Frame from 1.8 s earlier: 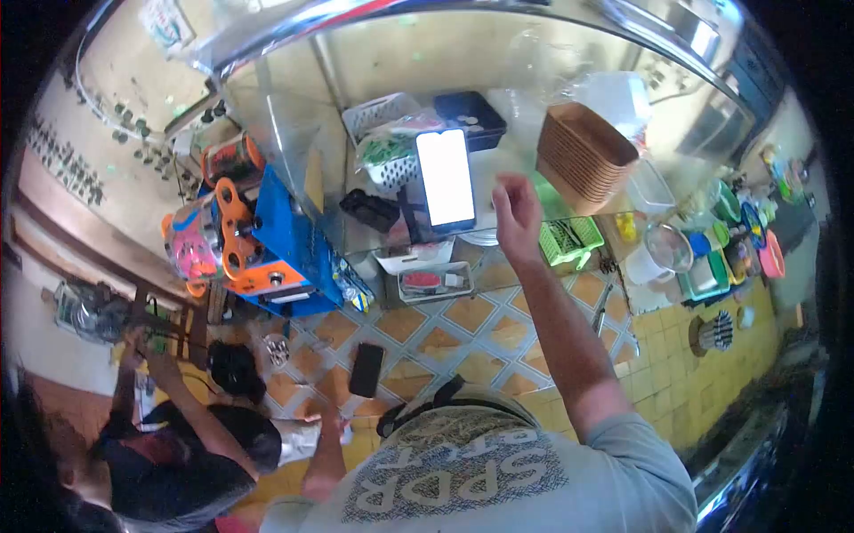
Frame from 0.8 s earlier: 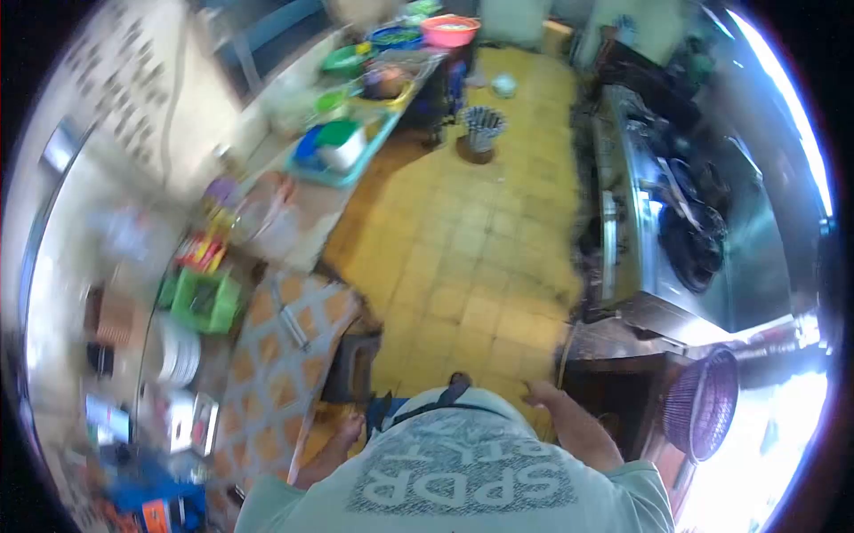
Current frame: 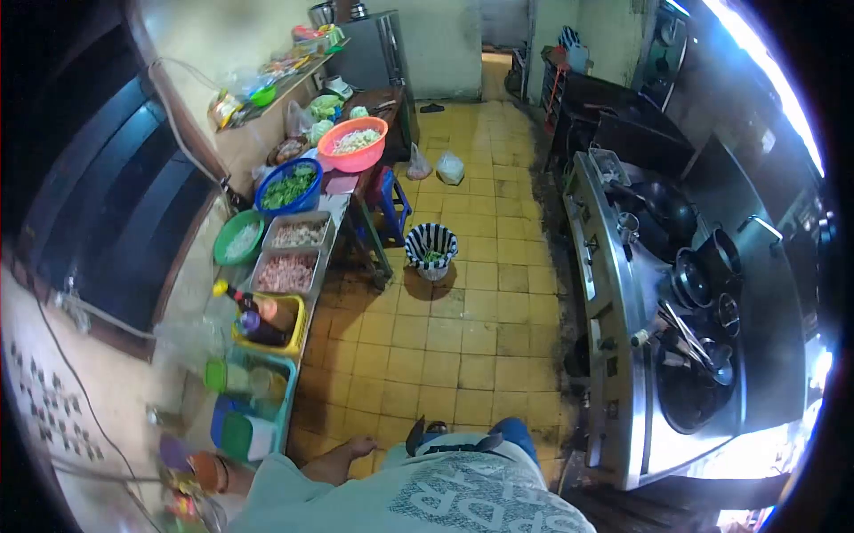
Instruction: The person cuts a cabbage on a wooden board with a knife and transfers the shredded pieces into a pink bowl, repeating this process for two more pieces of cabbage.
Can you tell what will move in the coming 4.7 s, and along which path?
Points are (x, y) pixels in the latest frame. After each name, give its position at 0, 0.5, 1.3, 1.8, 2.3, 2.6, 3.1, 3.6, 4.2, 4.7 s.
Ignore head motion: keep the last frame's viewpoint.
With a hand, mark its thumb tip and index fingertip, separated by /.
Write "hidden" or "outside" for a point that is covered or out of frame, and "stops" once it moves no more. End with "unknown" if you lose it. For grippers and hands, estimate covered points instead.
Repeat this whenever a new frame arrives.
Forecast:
kitchen knife: hidden hidden (379, 108) (379, 108) (365, 106) (363, 114) (386, 93) (379, 103) (366, 95) (366, 95)
left hand: (377, 447)/(373, 450) (455, 272)/(448, 274) (423, 131)/(419, 135) (374, 105)/(365, 109) (365, 113)/(353, 112) (363, 112)/(351, 112) (362, 108)/(354, 102) (360, 104)/(356, 114) stops
right hand: (542, 437)/(543, 443) (575, 270)/(576, 273) (513, 160)/(517, 161) (404, 94)/(400, 95) (383, 101)/(376, 104) (380, 108)/(375, 112) (393, 92)/(390, 94) (390, 101)/(385, 102) (381, 92)/(377, 94) (384, 91)/(377, 92)

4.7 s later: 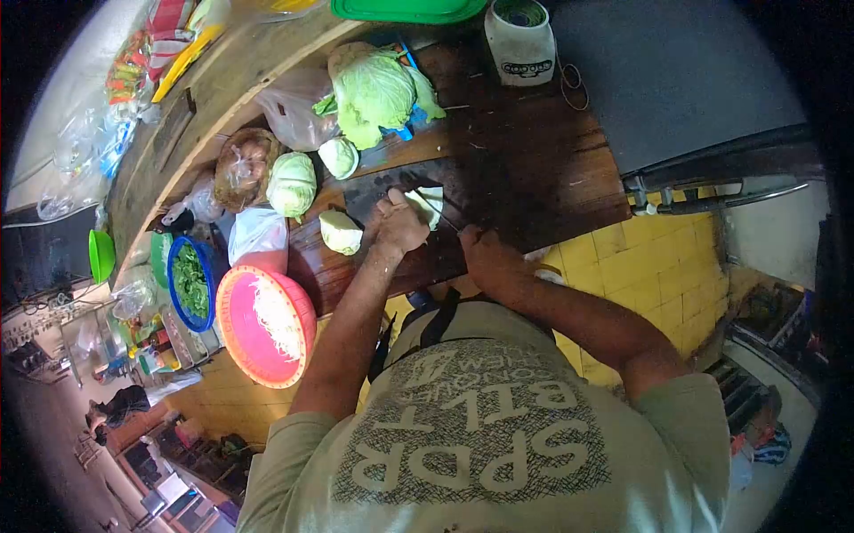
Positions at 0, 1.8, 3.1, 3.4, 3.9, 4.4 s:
kitchen knife: (443, 216) (410, 313) (458, 206) (457, 202) (448, 197) (446, 198)
large cabbage piece: (423, 208) (382, 242) (447, 223) stops
left hand: (421, 228)/(395, 200) (341, 392)/(343, 387) (436, 243)/(446, 200) (435, 243)/(444, 199) (432, 240)/(441, 199) (428, 235)/(435, 200)
right hand: (478, 265)/(479, 234) (437, 346)/(440, 332) (472, 245)/(479, 233) (468, 238)/(475, 225) stops

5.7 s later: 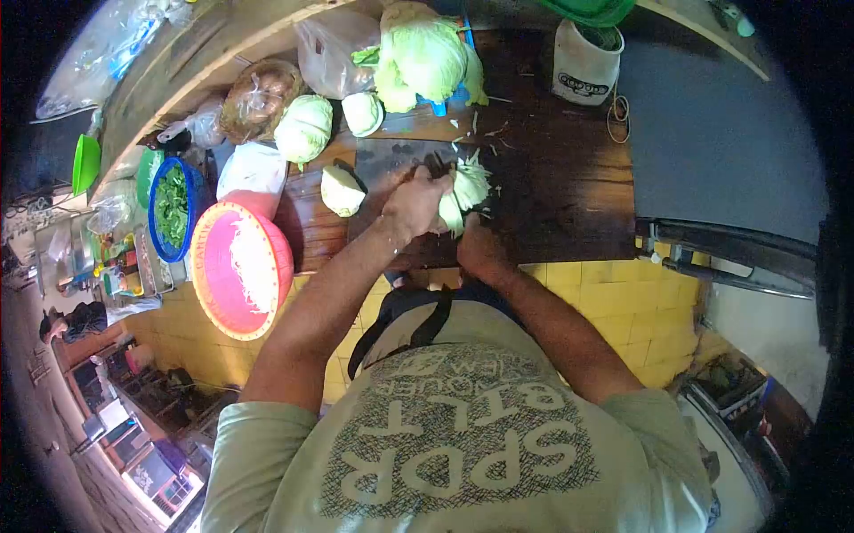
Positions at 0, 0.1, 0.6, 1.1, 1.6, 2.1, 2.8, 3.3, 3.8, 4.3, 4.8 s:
kitchen knife: (458, 197) (461, 197) (456, 199) (452, 200) (449, 200) (450, 202) (446, 205) (442, 203) (441, 204) (447, 212) (462, 226)
large cabbage piece: (450, 211) (449, 211) (447, 211) (443, 213) (441, 211) (439, 212) (438, 212) (435, 210) (434, 211) (430, 220) (416, 222)
left hand: (439, 229)/(445, 190) (441, 229)/(445, 190) (440, 229)/(441, 191) (438, 230)/(436, 194) (437, 230)/(433, 196) (439, 227)/(432, 193) (437, 231)/(430, 199) (436, 231)/(428, 199) (433, 229)/(424, 199) (424, 234)/(430, 197) (424, 224)/(403, 190)
right hand: (469, 237)/(475, 227) (473, 237)/(478, 225) (467, 246)/(474, 235) (464, 246)/(471, 234) (464, 245)/(472, 233) (467, 243)/(474, 231) (460, 249)/(467, 238) (458, 249)/(465, 236) (455, 248)/(463, 235) (468, 264)/(483, 249) (466, 259)/(479, 246)

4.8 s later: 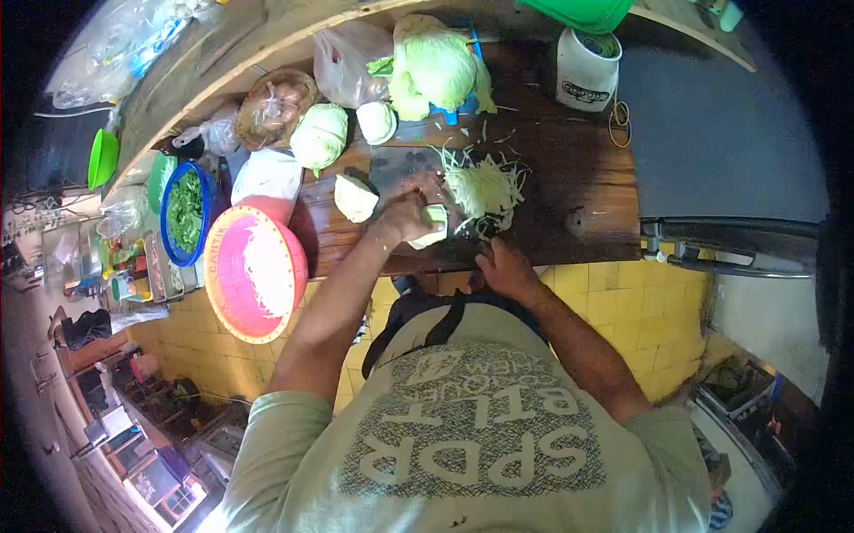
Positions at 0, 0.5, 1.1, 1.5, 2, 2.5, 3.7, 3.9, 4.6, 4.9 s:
kitchen knife: (475, 229) (444, 211) (438, 217) (433, 208) (432, 213) (432, 218) (427, 219) (427, 214) (424, 218) (423, 220)
left hand: (438, 227)/(418, 196) (420, 244)/(430, 214) (420, 249)/(425, 219) (419, 245)/(423, 216) (428, 250)/(422, 223) (427, 249)/(425, 222) (422, 250)/(422, 222) (422, 249)/(422, 222) (420, 245)/(419, 229) (418, 241)/(418, 230)
right hand: (480, 261)/(492, 249) (462, 252)/(473, 246) (456, 254)/(468, 246) (453, 249)/(464, 242) (453, 255)/(465, 246) (452, 258)/(464, 249) (454, 253)/(459, 247) (451, 260)/(458, 254) (447, 257)/(458, 249) (453, 254)/(458, 244)

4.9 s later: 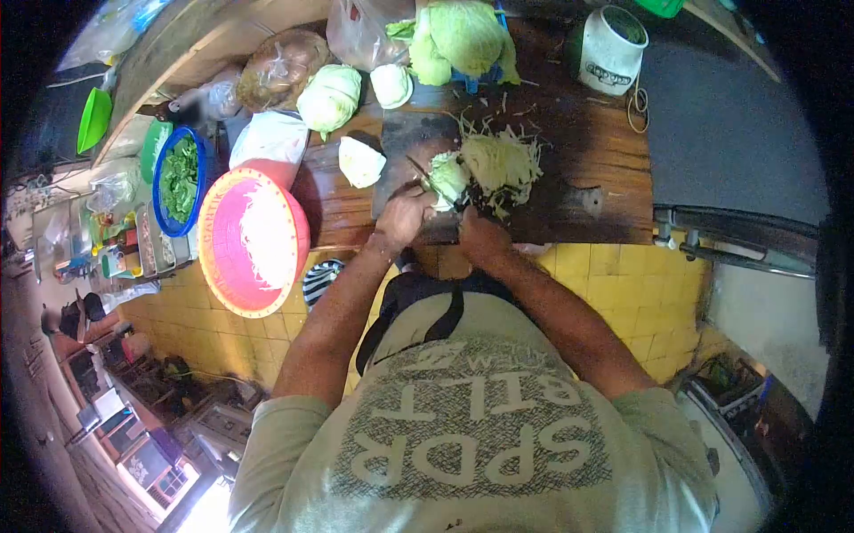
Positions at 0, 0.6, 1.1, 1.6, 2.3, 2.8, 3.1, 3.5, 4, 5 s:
kitchen knife: (438, 188) (434, 188) (429, 197) (535, 139) (480, 128) (487, 158) (492, 176) (497, 201) (503, 238) (560, 209)
pink bowl with orange rim: (254, 241) (254, 241) (254, 241) (252, 242) (377, 303) (453, 268) (456, 272) (457, 271) (449, 273) (450, 265)
pile of shredded cabbage: (494, 163) (494, 163) (494, 163) (494, 163) (465, 176) (450, 225) (478, 224) (477, 222) (447, 273) (451, 268)
left hand: (432, 209)/(433, 198) (422, 210)/(421, 207) (414, 232)/(412, 220) (265, 288)/(279, 272) (358, 348)/(356, 338) (417, 289)/(421, 281) (420, 291)/(423, 278) (419, 288)/(419, 275) (414, 294)/(414, 281) (416, 289)/(416, 274)
right hand: (469, 225)/(474, 215) (462, 228)/(471, 221) (457, 239)/(470, 231) (548, 164)/(554, 146) (515, 133)/(503, 121) (491, 188)/(479, 178) (550, 187)/(550, 171) (524, 236)/(531, 219) (529, 259)/(538, 243) (588, 213)/(584, 201)

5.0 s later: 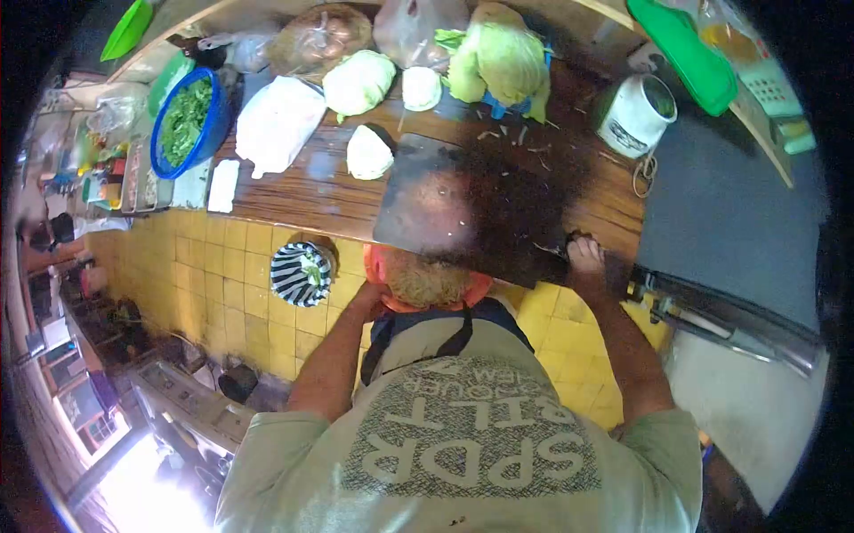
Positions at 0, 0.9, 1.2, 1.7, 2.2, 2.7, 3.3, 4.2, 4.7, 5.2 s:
kitchen knife: (547, 249) (570, 222) (577, 224) (570, 253) (542, 242) (522, 229) (496, 224) (496, 191) (503, 169) (450, 214)
pink bowl with orange rim: (427, 277) (267, 279) (268, 200) stops
small cabbage wedge: (368, 153) (368, 153) (368, 153) (412, 155) (466, 160) (463, 189) (474, 182) (484, 183) (467, 175) (445, 182)
pile of shredded cabbage: (427, 280) (286, 277) (288, 200) stops
white cabbage core piece: hidden hidden hidden hidden hidden hidden hidden (509, 183) (501, 183) (416, 269)
left hand: (389, 292)/(391, 277) (281, 346)/(284, 340) (280, 264)/(293, 258) (403, 150)/(360, 116) (472, 186)/(455, 144) (484, 184)/(486, 153) (464, 200)/(464, 167) (479, 198)/(472, 168) (462, 202)/(475, 167) (407, 278)/(412, 254)
right hand: (573, 260)/(572, 248) (580, 247)/(583, 231) (574, 245)/(584, 229) (559, 275)/(572, 267) (538, 265)/(550, 251) (513, 258)/(525, 252) (491, 258)/(505, 252) (495, 239)/(498, 237) (509, 197)/(531, 184) (438, 265)/(447, 240)

